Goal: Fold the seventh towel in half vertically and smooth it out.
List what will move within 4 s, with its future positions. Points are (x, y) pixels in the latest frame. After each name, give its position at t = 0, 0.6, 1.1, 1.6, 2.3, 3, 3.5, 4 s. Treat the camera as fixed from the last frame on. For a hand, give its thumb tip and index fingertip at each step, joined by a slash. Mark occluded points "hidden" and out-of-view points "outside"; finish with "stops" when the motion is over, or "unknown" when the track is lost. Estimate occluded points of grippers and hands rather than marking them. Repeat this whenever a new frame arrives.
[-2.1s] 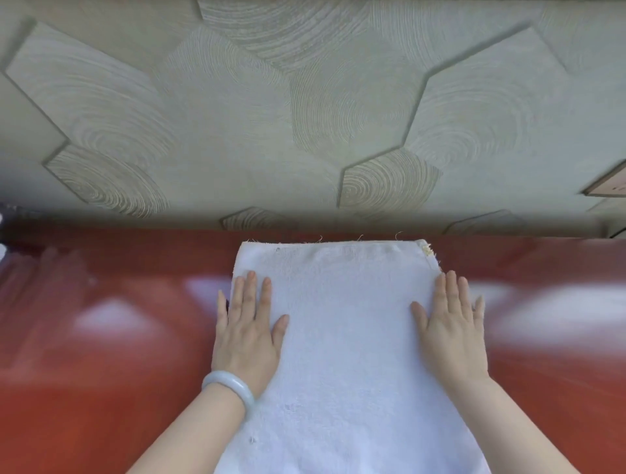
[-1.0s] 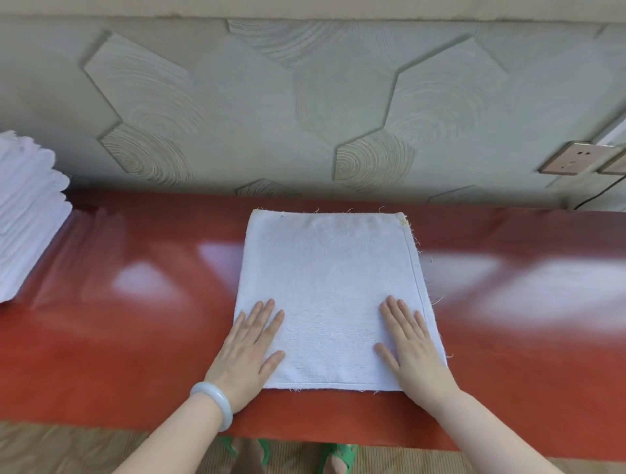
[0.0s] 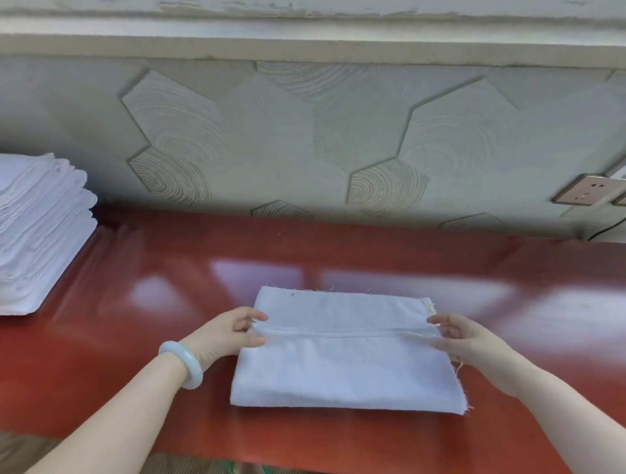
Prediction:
white towel: (347, 352) (351, 343) (352, 342) (348, 338) (350, 341) (353, 329) (350, 328) (344, 325)
left hand: (264, 345)/(270, 324) (264, 300)/(266, 297) (268, 289)/(275, 289) (263, 287)/(270, 285) (259, 316)/(253, 297) (249, 346)/(243, 316) (258, 324)/(262, 294) (289, 311)/(278, 290)
right hand: (430, 352)/(423, 328) (440, 311)/(437, 308) (436, 304)/(430, 305) (427, 295)/(428, 294) (323, 334)/(314, 302) (269, 315)/(263, 288) (271, 311)/(265, 283) (392, 301)/(399, 274)

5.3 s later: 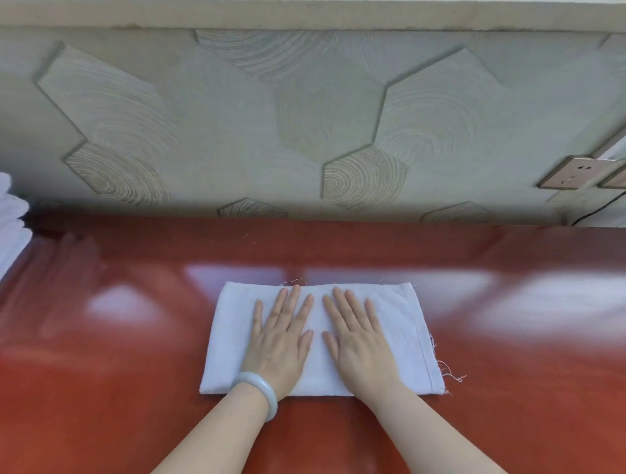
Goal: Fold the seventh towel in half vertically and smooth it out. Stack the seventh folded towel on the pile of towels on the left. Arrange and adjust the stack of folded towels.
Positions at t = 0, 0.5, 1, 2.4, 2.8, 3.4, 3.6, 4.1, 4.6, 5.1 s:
white towel: (321, 339) (324, 336) (327, 337) outside outside outside outside outside outside outside
left hand: (304, 331)/(302, 301) (252, 322)/(239, 289) (239, 318)/(212, 290) outside outside outside outside outside outside outside
right hand: (329, 331)/(332, 300) (386, 317)/(395, 289) (406, 324)/(412, 288) unknown

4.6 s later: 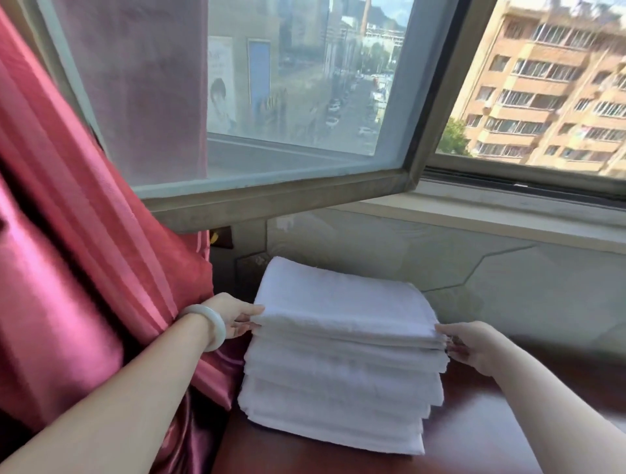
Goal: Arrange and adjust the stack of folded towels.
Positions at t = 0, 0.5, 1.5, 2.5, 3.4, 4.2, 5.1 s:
white towel: (347, 301) (352, 302) (359, 306) (367, 304) (372, 307) (372, 312) (369, 283)
left hand: (265, 312)/(261, 317) (267, 302)/(265, 308) (277, 302)/(272, 310) (289, 277)/(286, 282) (284, 296)/(277, 303) (293, 281)/(293, 292) (278, 276)/(279, 278)
right hand: (433, 333)/(442, 335) (432, 336)/(442, 335) (431, 329)/(437, 339) (436, 311)/(430, 314) (443, 332)/(443, 331) (386, 373)/(376, 377) (435, 300)/(430, 296)

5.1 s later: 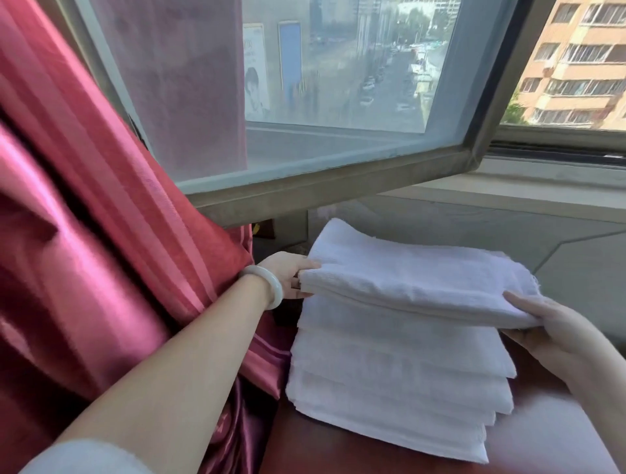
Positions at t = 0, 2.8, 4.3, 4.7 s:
white towel: (421, 276) (404, 320) hidden hidden
stack of folded white towels: (399, 376) (381, 395) hidden hidden
left hand: (321, 268)/(321, 270) (309, 320)/(306, 327) unknown
right hand: (502, 296)/(493, 290) (494, 372)/(485, 374) unknown

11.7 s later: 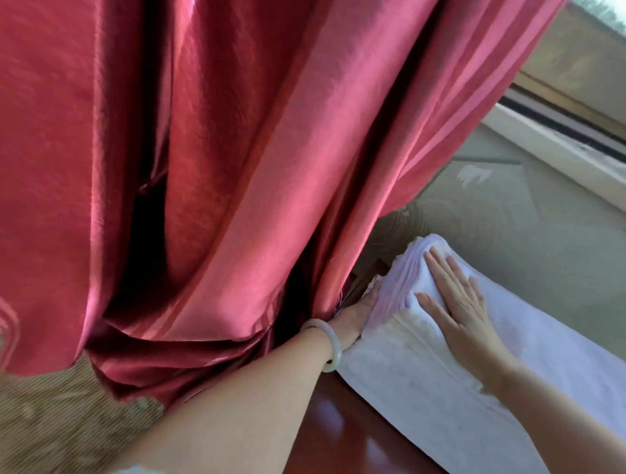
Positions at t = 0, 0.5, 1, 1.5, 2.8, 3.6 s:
white towel: (538, 352) (547, 353) (531, 350) (525, 350) (551, 365) (554, 369)
stack of folded white towels: (445, 401) (505, 439) (473, 422) (461, 419) (488, 435) (503, 440)
left hand: (369, 298)/(368, 301) (447, 377)/(476, 265) (524, 384)/(492, 297) (491, 315)/(476, 270) (412, 362)/(503, 312) (441, 424)/(444, 429)
right hand: (422, 296)/(425, 252) (522, 374)/(532, 285) outside outside outside outside/(441, 462)

